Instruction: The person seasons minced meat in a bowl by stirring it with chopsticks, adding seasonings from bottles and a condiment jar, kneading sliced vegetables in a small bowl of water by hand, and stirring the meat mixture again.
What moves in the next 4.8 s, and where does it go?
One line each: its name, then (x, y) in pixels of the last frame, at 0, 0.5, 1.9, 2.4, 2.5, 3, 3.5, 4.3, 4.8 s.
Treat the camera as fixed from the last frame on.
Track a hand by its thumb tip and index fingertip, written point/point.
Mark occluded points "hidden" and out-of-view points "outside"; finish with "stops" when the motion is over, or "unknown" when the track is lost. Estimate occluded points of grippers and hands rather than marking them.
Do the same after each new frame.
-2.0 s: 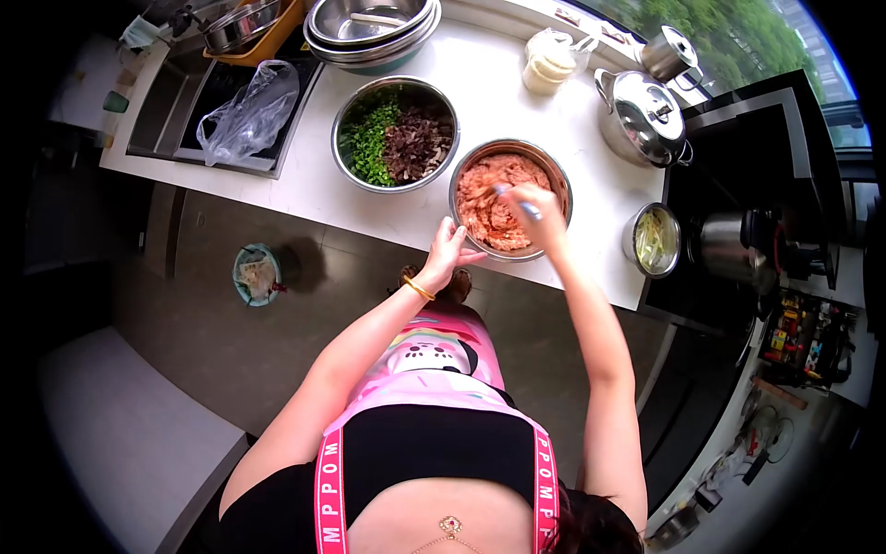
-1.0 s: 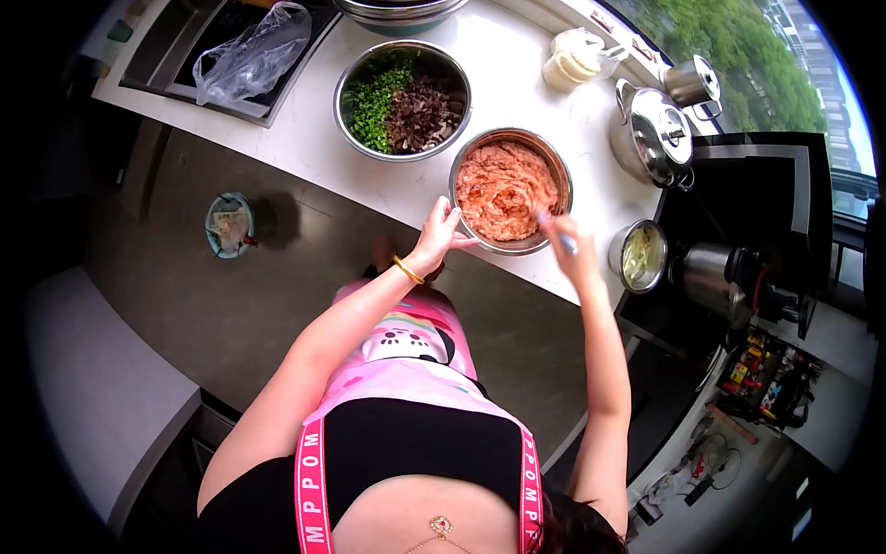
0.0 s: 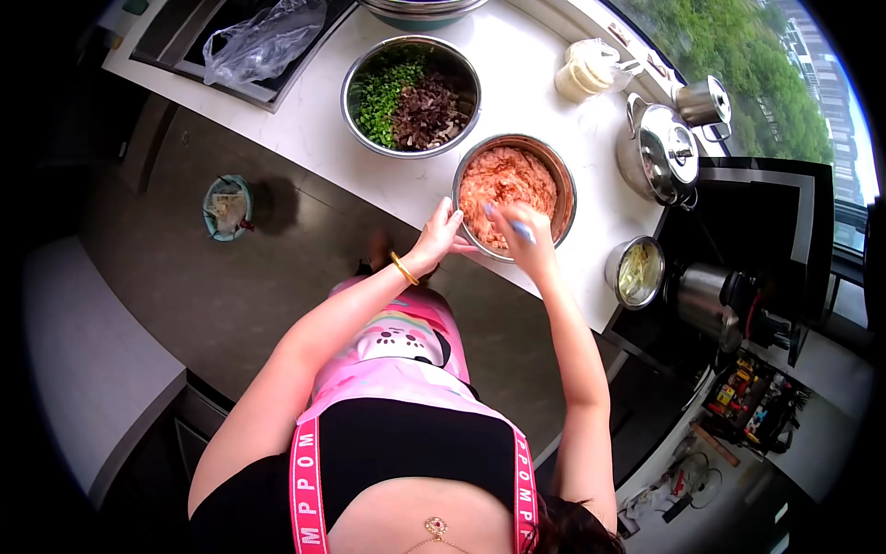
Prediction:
pair of blue chopsticks: (508, 222) (507, 203) (554, 228) (536, 245) (515, 220) (515, 194) (512, 195) (574, 198) (571, 213)
right hand: (507, 217)/(506, 216) (500, 203)/(501, 201) (542, 217)/(542, 219) (528, 231)/(529, 232) (514, 215)/(516, 215) (506, 192)/(509, 195) (502, 193)/(505, 195) (577, 196)/(571, 195) (566, 207)/(559, 208)

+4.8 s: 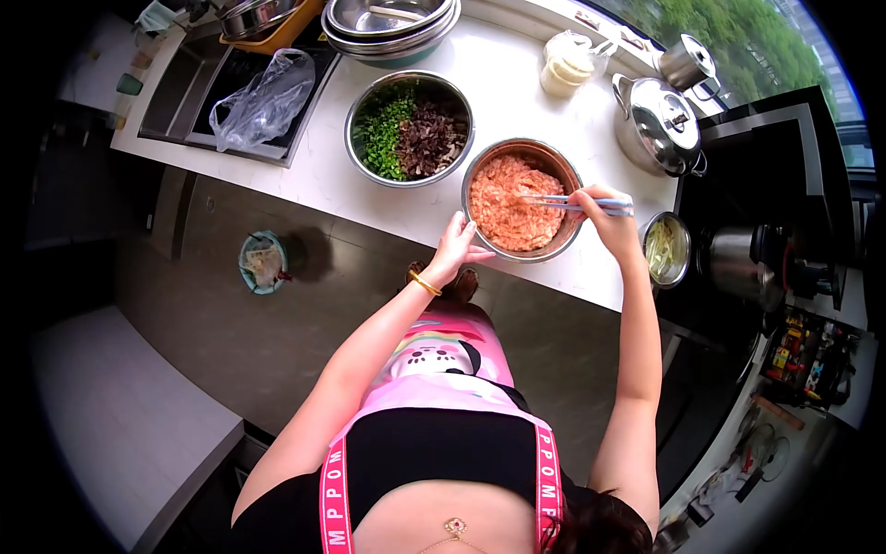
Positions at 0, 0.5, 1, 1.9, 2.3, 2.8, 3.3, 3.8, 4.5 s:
pair of blue chopsticks: (576, 204) (564, 209) (547, 247) (593, 212) (582, 194) (571, 236) (567, 232) (582, 248) (547, 190)
right hand: (569, 199)/(564, 202) (551, 208)/(551, 208) (539, 242)/(540, 239) (581, 207)/(579, 209) (585, 179)/(574, 184) (579, 227)/(572, 228) (571, 221)/(564, 221) (579, 229)/(574, 232) (550, 184)/(544, 185)

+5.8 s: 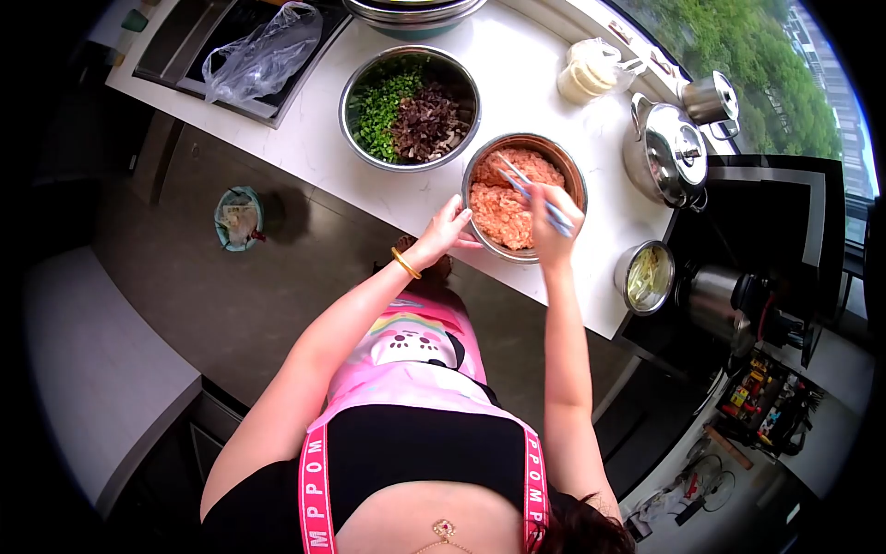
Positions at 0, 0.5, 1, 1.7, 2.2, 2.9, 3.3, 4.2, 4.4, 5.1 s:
pair of blue chopsticks: (534, 195) (575, 250) (587, 242) (549, 204) (549, 207) (582, 239) (597, 228) (557, 201) (577, 210) (548, 230)
right hand: (537, 191)/(534, 194) (585, 232)/(575, 238) (589, 225)/(579, 230) (551, 194)/(541, 198) (546, 197)/(540, 197) (580, 227)/(575, 227) (602, 221)/(594, 221) (556, 190)/(550, 193) (580, 196)/(568, 201) (537, 226)/(537, 225)

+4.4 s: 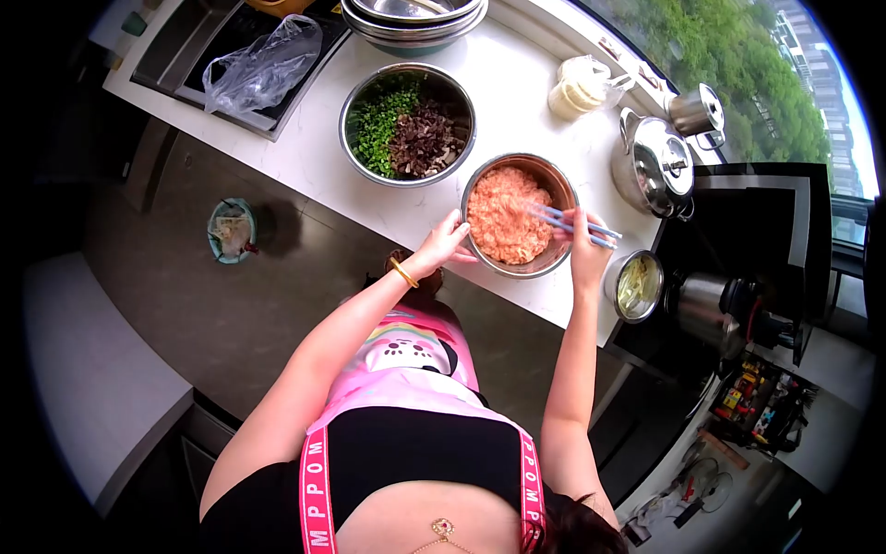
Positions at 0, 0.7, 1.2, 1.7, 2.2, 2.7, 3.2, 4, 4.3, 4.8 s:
steel bowl of minced meat: (521, 215) (525, 215) (527, 216) (549, 309) (622, 457) (654, 481) (664, 486) stops
pair of blue chopsticks: (569, 223) (544, 243) (564, 273) (582, 372) (624, 502) (652, 511) (658, 506) (673, 500) stops
left hand: (467, 224)/(471, 223) (468, 223)/(471, 225) (475, 228)/(482, 233) (479, 309)/(483, 310) (592, 445)/(589, 440) (645, 469)/(642, 469) (663, 477)/(662, 478) (750, 449)/(752, 448) (756, 448)/(757, 447) (765, 460)/(766, 459)
right hand: (571, 210)/(560, 214) (531, 239)/(531, 238) (572, 267)/(563, 262) (564, 346)/(559, 339) (609, 482)/(607, 477) (634, 503)/(631, 502) (645, 501)/(642, 500) (645, 499)/(643, 496) (658, 498)/(658, 495) (710, 475)/(711, 473)

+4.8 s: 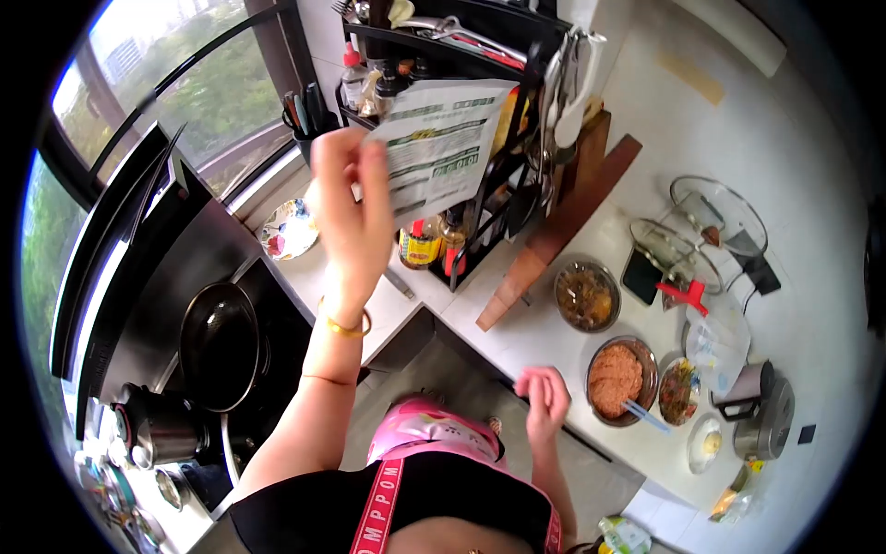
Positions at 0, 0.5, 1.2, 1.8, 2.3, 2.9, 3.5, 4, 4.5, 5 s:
white seasoning packet with green print: (438, 145) (605, 398) (672, 400) (663, 386) (677, 392) (677, 389) (674, 370) (658, 397) (612, 348) (506, 252)
left hand: (377, 150)/(374, 147) (581, 401)/(576, 385) (576, 461)/(574, 458) (546, 456)/(546, 452) (544, 457)/(543, 454) (539, 459)/(538, 454) (533, 457)/(533, 454) (533, 452)/(532, 447) (559, 381)/(562, 367) (433, 228)/(436, 217)
right hand: (536, 377)/(529, 372) (593, 425)/(597, 403) (674, 417)/(671, 415) (668, 397)/(666, 396) (681, 410)/(678, 407) (682, 404)/(680, 402) (677, 387)/(676, 382) (658, 416)/(650, 407) (614, 381)/(596, 349) (509, 299)/(509, 296)

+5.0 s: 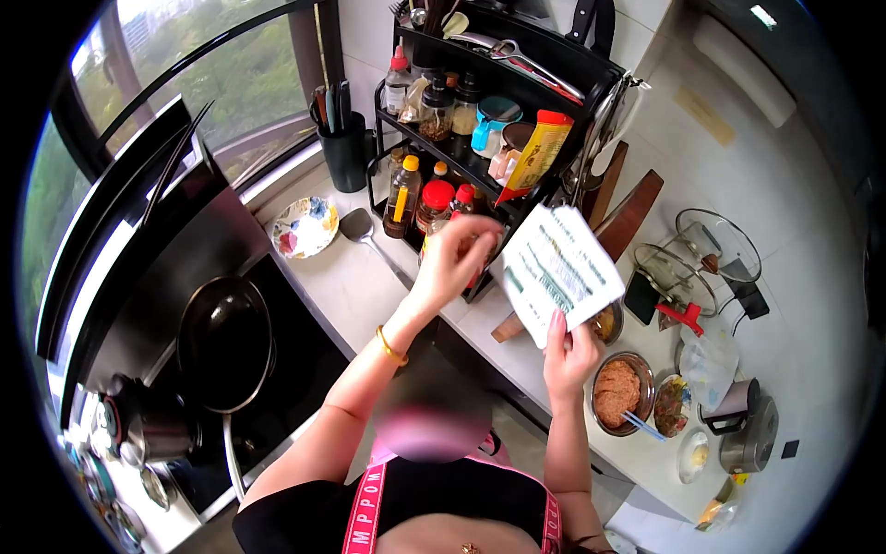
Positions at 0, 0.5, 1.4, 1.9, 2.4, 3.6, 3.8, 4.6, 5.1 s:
white seasoning packet with green print: (558, 271) (545, 167) hidden hidden hidden hidden hidden hidden hidden
glass condiment jar with hinged brown lid: (512, 150) (511, 142) (442, 181) (539, 423) (633, 436) (624, 400) (626, 398) (621, 409) (608, 409)
small white spoon: hidden hidden hidden (540, 414) (624, 444) (658, 403) (664, 388) (650, 405) (627, 412)
left hand: (491, 244)/(493, 234) (504, 168)/(493, 157) (391, 188)/(406, 207) (483, 421)/(489, 419) (585, 444)/(581, 445) (573, 405)/(574, 409) (575, 403)/(575, 404) (568, 411)/(569, 416) (554, 408)/(555, 418)
right hand: (559, 313)/(557, 310) (525, 197)/(537, 187) (472, 282)/(489, 266) (548, 419)/(557, 412) (634, 450)/(638, 449) (668, 415)/(668, 415) (671, 403)/(670, 403) (658, 419)/(657, 420) (641, 421)/(642, 418)

